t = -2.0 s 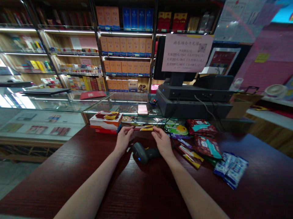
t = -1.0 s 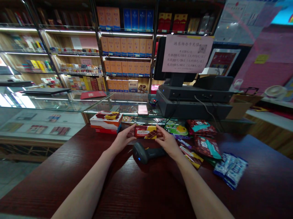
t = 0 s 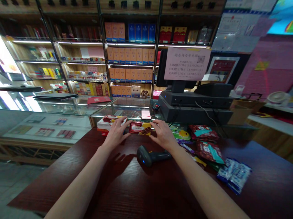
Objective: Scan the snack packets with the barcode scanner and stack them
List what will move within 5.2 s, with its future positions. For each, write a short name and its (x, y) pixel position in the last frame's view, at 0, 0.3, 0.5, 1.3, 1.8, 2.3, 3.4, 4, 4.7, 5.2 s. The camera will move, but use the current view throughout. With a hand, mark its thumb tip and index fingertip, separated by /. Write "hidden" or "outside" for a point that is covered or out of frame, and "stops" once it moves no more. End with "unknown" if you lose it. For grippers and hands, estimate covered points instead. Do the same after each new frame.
red and yellow snack packet: (140, 128) (130, 126) (123, 125) (115, 119) stops
left hand: (130, 132)/(132, 121) (118, 131)/(121, 119) (110, 129)/(114, 118) (103, 123)/(108, 112) (104, 122)/(108, 113) (105, 121)/(109, 114) (105, 122)/(105, 121) (106, 120)/(105, 121) (103, 115)/(107, 112) (127, 120)/(132, 118)
right hand: (151, 135)/(149, 123) (140, 133)/(138, 121) (132, 130)/(130, 119) (122, 124)/(122, 115) (120, 123)/(122, 115) (120, 121)/(123, 116) (118, 124)/(124, 119) (118, 121)/(124, 118) (124, 120)/(128, 117) (140, 126)/(139, 122)

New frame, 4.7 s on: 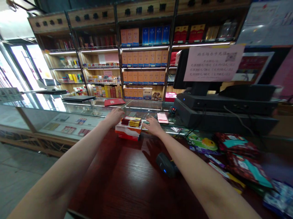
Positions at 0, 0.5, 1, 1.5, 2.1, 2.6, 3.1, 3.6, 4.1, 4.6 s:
red and yellow snack packet: (227, 176) (227, 176) (227, 176) (227, 176) (227, 176) (227, 176) (225, 171) (214, 159) (196, 150) (178, 143)
left hand: (121, 117)/(125, 114) (146, 124)/(150, 121) (168, 137)/(171, 135) (193, 151)/(193, 150) (209, 170)/(208, 159) (210, 170)/(208, 160) (212, 166)/(206, 159) (207, 161)/(203, 153) (189, 158)/(190, 138) (175, 151)/(175, 135)
right hand: (142, 124)/(145, 121) (159, 130)/(157, 126) (180, 142)/(175, 138) (200, 153)/(195, 148) (213, 157)/(211, 156) (213, 159)/(214, 158) (212, 172)/(211, 161) (206, 165)/(208, 154) (187, 154)/(189, 142) (172, 148)/(173, 137)

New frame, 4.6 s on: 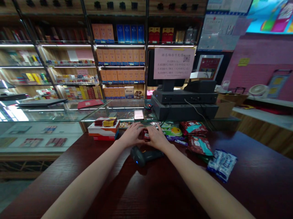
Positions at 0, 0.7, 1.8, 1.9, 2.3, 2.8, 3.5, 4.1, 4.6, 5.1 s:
red and yellow snack packet: (146, 135) (141, 134) (140, 136) (141, 136) (139, 134) (140, 134) (139, 136) (137, 134) (133, 132) (132, 132)
left hand: (146, 143)/(146, 129) (134, 141)/(134, 129) (133, 140)/(134, 134) (133, 138)/(133, 135) (129, 134)/(130, 131) (133, 143)/(131, 127) (132, 141)/(134, 129) (129, 140)/(132, 129) (126, 138)/(128, 127) (126, 138)/(127, 127)
right hand: (144, 141)/(145, 131) (149, 140)/(146, 126) (147, 138)/(146, 131) (148, 136)/(146, 132) (147, 136)/(145, 137) (148, 135)/(148, 138) (147, 137)/(147, 140) (147, 138)/(146, 133) (148, 169)/(142, 150) (149, 158)/(144, 146)

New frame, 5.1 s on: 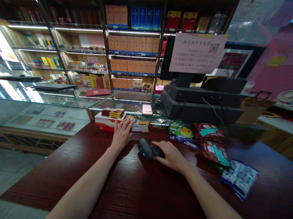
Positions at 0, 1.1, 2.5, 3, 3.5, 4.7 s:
red and yellow snack packet: (140, 127) (139, 126) (148, 130) (152, 133) stops
left hand: (132, 132)/(135, 121) (131, 132)/(133, 121) (138, 134)/(141, 123) (141, 134)/(146, 125) (141, 134)/(146, 126) (139, 135)/(138, 122)
right hand: (155, 157)/(152, 143) (158, 154)/(155, 144) (163, 131)/(159, 131) (163, 130)/(158, 138) (163, 130)/(160, 141) (157, 142)/(159, 129)

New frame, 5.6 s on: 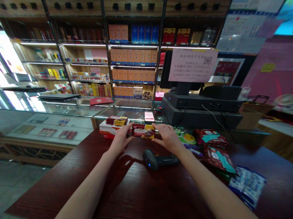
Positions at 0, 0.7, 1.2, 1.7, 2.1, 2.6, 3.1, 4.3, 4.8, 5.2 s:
red and yellow snack packet: (143, 131) (122, 118) (117, 116) (117, 118) stops
left hand: (134, 136)/(134, 123) (110, 122)/(109, 110) (103, 122)/(105, 111) (102, 125)/(105, 112) (102, 125)/(104, 113) (103, 126)/(105, 114) (102, 124)/(104, 113) (150, 131)/(155, 129) (166, 138)/(172, 133) (170, 142)/(174, 134)
right hand: (153, 139)/(151, 124) (128, 124)/(130, 113) (123, 121)/(127, 113) (122, 122)/(126, 115) (122, 122)/(125, 117) (122, 122)/(126, 117) (124, 121)/(128, 115) (167, 133)/(165, 130) (184, 140)/(180, 135) (186, 142)/(182, 134)

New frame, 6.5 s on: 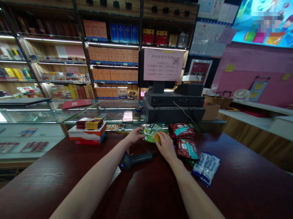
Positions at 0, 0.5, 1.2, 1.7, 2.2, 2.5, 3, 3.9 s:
green snack packet with yellow cartoon: (152, 136) (143, 135) (133, 136) (132, 136) (132, 136) (130, 136) (130, 139) (130, 139)
left hand: (147, 136)/(145, 131) (134, 135)/(133, 129) (122, 137)/(122, 129) (119, 140)/(122, 132) (117, 140)/(122, 135) (116, 136)/(120, 134) (116, 136)/(118, 128) (120, 145)/(121, 129)
right hand: (157, 140)/(156, 132) (152, 144)/(153, 130) (142, 143)/(143, 129) (140, 144)/(142, 131) (141, 141)/(141, 133) (142, 139)/(140, 134) (141, 139)/(139, 137) (141, 138)/(139, 137)

